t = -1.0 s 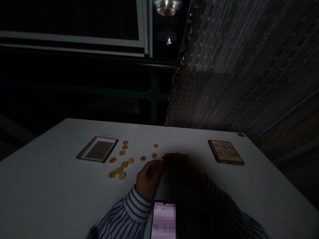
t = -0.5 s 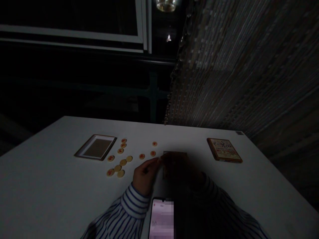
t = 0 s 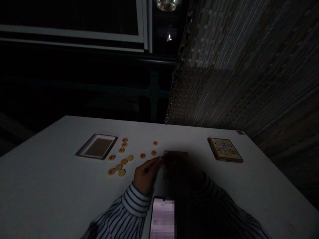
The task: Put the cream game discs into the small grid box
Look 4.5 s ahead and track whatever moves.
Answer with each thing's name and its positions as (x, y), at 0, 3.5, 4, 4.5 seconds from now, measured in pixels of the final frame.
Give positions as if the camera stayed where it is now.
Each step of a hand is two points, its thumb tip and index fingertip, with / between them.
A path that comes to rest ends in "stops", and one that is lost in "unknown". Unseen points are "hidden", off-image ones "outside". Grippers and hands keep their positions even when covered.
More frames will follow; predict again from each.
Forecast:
right hand: (165, 160)/(162, 162) (168, 174)/(169, 173) unknown

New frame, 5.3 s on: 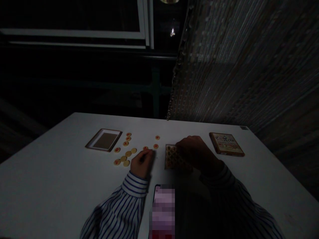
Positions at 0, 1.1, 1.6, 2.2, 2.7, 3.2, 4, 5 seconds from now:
cream game disc: (127, 163) (127, 163) (127, 163) (127, 163) (127, 163) (127, 163) (128, 162) (121, 158)
left hand: (152, 153)/(152, 151) (108, 159)/(110, 157) (114, 162)/(115, 158) (124, 167)/(124, 161) (127, 166)/(126, 161) (128, 166)/(128, 163) (128, 166)/(129, 162) (119, 160)/(122, 157)
right hand: (179, 150)/(180, 151) (167, 139)/(163, 136) (153, 143)/(149, 141) (137, 149)/(134, 147) (134, 157)/(132, 155) (134, 161)/(131, 159) (134, 161)/(132, 159) (133, 158)/(130, 157)

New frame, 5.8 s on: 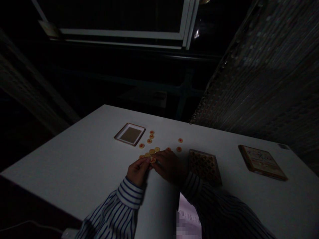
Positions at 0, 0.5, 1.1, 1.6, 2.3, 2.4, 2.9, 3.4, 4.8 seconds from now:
cream game disc: (153, 160) (153, 160) (158, 159) (159, 159) (160, 160) (160, 160) hidden hidden hidden
left hand: (151, 159)/(151, 159) (149, 158)/(150, 158) (136, 155)/(137, 154) (141, 149)/(141, 146) (148, 158)/(147, 152) (148, 158)/(147, 151) (149, 158)/(148, 152) (145, 152)/(145, 148) (146, 151)/(148, 151)
right hand: (154, 164)/(152, 158) (154, 163)/(152, 158) (158, 160)/(157, 157) (160, 160)/(159, 159) (161, 160)/(161, 159) (161, 160)/(161, 159) (160, 158)/(159, 154) (160, 157)/(159, 152) (154, 159)/(153, 151)

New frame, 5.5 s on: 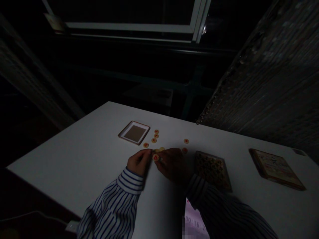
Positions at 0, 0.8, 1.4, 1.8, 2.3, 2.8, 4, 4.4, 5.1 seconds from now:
cream game disc: (156, 157) (155, 165) stops
cream game disc: (162, 149) (162, 149) (162, 150) (164, 142) (163, 142) (161, 144) (168, 144) (169, 145) hidden
left hand: (150, 151)/(152, 151) (148, 136)/(149, 135) (153, 141)/(155, 139) (155, 143)/(157, 139) (161, 147)/(161, 140) (161, 147)/(162, 141) (158, 147)/(159, 142) (158, 150)/(160, 144) (158, 149)/(160, 146)
right hand: (158, 161)/(157, 157) (157, 165)/(159, 159) (163, 152)/(163, 150) (165, 142)/(164, 143) (165, 141)/(164, 142) (165, 142)/(163, 142) (169, 145)/(167, 143) (170, 144)/(169, 143) (169, 143)/(168, 138)

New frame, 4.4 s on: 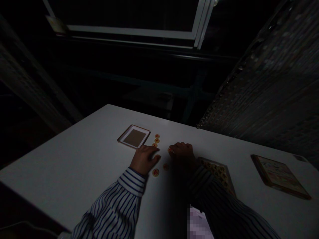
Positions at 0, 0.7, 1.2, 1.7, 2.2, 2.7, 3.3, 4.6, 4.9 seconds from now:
cream game disc: hidden (158, 154) (155, 145) (152, 145) (156, 148) (179, 161) (201, 167) (206, 170) (205, 170)
left hand: (159, 156)/(161, 149) (160, 156)/(161, 151) (155, 147)/(155, 144) (150, 144)/(153, 142) (153, 146)/(155, 144) (176, 158)/(177, 154) (197, 165)/(201, 164) (201, 168)/(202, 167) (201, 168)/(202, 168)
right hand: (171, 150)/(170, 149) (171, 149)/(170, 143) (171, 149)/(169, 143) (169, 148)/(168, 143) (177, 148)/(174, 142) (190, 159)/(186, 153) (202, 168)/(196, 161) (204, 173)/(203, 170) (205, 173)/(203, 170)

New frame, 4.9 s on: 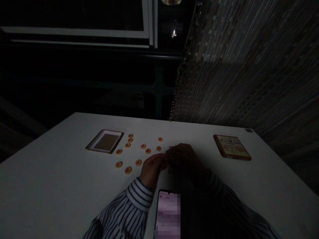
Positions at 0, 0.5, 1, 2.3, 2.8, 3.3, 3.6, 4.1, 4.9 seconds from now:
left hand: (164, 155)/(167, 155) (166, 159)/(167, 158) (166, 162)/(168, 159) (165, 164)/(168, 160) (165, 164)/(168, 160) (166, 165)/(169, 161) (166, 165)/(169, 161) (162, 161)/(165, 158) (149, 160)/(151, 157)
right hand: (168, 159)/(168, 157) (173, 157)/(174, 154) (173, 163)/(176, 158) (172, 163)/(175, 160) (173, 163)/(175, 162) (173, 163)/(175, 162) (173, 163)/(176, 162) (182, 150)/(181, 150) (179, 149)/(176, 148)

